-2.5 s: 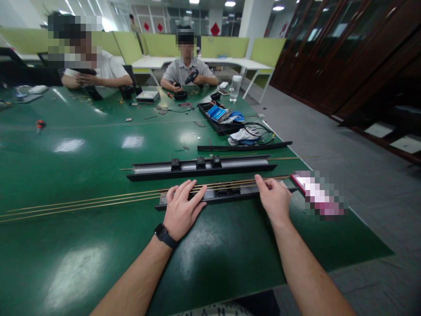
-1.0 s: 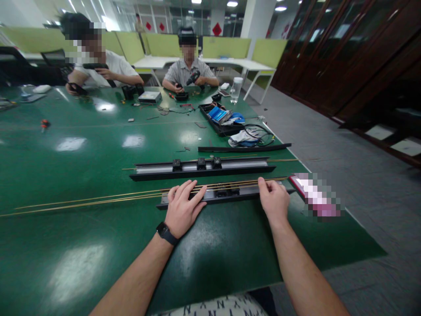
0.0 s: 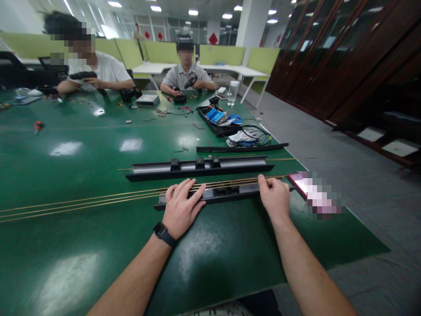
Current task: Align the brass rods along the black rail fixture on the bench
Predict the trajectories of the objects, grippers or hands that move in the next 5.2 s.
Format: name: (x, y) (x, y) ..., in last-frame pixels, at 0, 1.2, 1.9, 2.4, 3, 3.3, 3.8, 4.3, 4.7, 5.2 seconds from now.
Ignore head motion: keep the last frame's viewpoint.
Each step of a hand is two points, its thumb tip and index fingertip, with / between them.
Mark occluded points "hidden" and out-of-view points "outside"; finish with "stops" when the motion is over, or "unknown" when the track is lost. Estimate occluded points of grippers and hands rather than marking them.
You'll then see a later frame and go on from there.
right hand: (261, 177)/(265, 190) (265, 175)/(265, 184) (254, 176)/(255, 185) (256, 177)/(258, 184) (255, 178)/(254, 185) stops

